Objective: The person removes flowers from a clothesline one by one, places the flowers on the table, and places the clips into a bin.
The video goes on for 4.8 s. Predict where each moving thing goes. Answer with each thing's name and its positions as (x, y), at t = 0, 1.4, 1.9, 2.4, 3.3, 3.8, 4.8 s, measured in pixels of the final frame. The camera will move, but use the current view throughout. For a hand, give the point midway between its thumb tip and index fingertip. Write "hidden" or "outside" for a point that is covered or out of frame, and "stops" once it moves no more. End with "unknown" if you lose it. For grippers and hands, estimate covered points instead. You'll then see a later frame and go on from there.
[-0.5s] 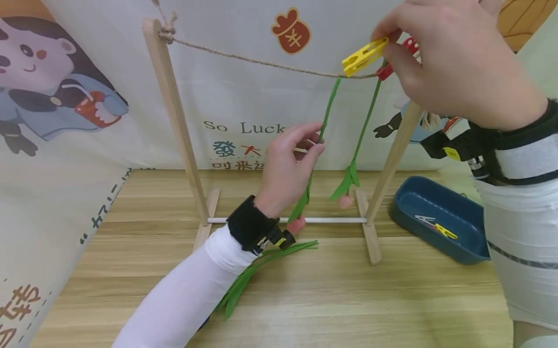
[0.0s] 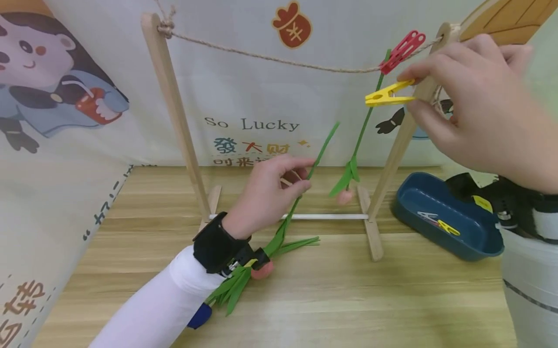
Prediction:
yellow clothespin: (390, 94) (451, 219) (449, 223) stops
pink tulip with green stem: (292, 211) (260, 275) (259, 278) stops
left hand: (304, 173) (287, 241) (285, 244) (284, 242) (305, 165) (342, 126) (350, 134)
right hand: (395, 98) (444, 218) unknown

